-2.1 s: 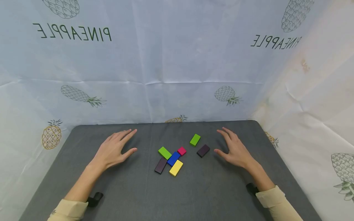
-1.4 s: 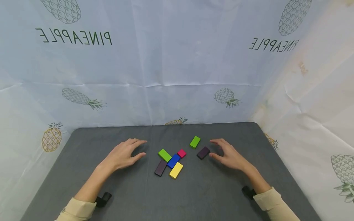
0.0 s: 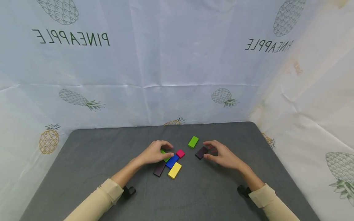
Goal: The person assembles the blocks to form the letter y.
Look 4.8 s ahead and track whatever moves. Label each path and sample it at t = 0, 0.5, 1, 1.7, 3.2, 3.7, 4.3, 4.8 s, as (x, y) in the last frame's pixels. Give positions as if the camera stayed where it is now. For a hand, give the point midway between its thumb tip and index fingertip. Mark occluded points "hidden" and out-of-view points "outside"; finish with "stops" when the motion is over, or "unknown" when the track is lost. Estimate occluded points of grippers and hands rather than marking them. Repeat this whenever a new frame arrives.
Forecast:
small pink square block: (180, 153) (180, 153) (181, 153) (190, 163) (193, 170) (192, 169) (192, 172) (194, 176)
left hand: (173, 154) (180, 156) (181, 156) (190, 166) (194, 174) (193, 173) (193, 175) (195, 179)

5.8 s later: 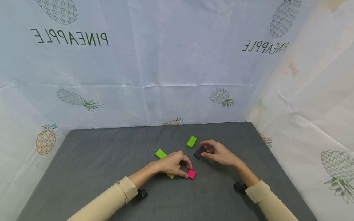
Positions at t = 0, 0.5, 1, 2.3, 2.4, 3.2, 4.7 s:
dark purple rectangular block: (200, 152) (200, 152) (200, 152) (199, 156) (198, 158) (197, 163) (197, 164)
right hand: (202, 150) (201, 151) (200, 152) (198, 157) (198, 158) (195, 165) (196, 164)

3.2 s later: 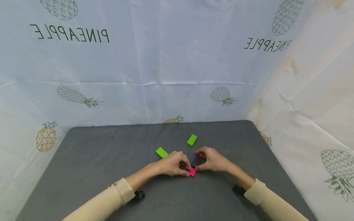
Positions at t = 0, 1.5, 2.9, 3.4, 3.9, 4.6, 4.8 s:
right hand: (196, 163) (196, 162) (196, 163) (198, 161) (198, 161) (196, 143) (195, 140)

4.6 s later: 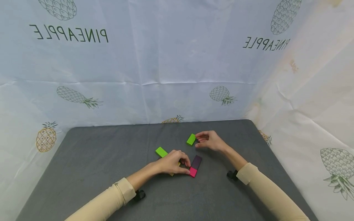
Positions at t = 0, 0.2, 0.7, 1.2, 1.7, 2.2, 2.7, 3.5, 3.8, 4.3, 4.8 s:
lime green rectangular block: (191, 139) (191, 139) (192, 139) (192, 139) (192, 140) (193, 139) (198, 141) (201, 149) stops
right hand: (196, 142) (194, 139) (191, 139) (190, 139) (190, 140) (191, 140) (196, 141) (199, 150) stops

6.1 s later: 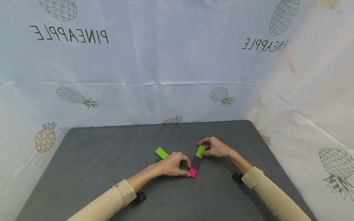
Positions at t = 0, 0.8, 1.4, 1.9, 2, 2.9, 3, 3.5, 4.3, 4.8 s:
left hand: (190, 174) (185, 167) (171, 154) (163, 154) (163, 155) (161, 155) (161, 154) (161, 154) (160, 154) (165, 155)
right hand: (199, 151) (199, 150) (193, 163) (192, 171) stops

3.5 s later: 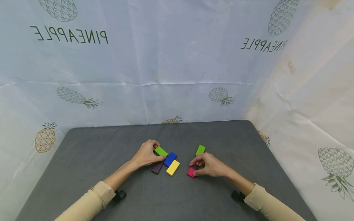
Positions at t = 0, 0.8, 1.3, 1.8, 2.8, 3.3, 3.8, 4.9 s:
lime green rectangular block: (161, 152) (160, 150) (166, 152) (178, 164) (184, 172) (181, 165) stops
blue rectangular block: (170, 160) (170, 160) (170, 160) (170, 160) (172, 155) (165, 152) stops
dark purple rectangular block: (158, 167) (158, 167) (158, 167) (157, 166) (157, 163) (155, 161) stops
left hand: (161, 154) (160, 154) (165, 155) (178, 167) (184, 174) (181, 169) stops

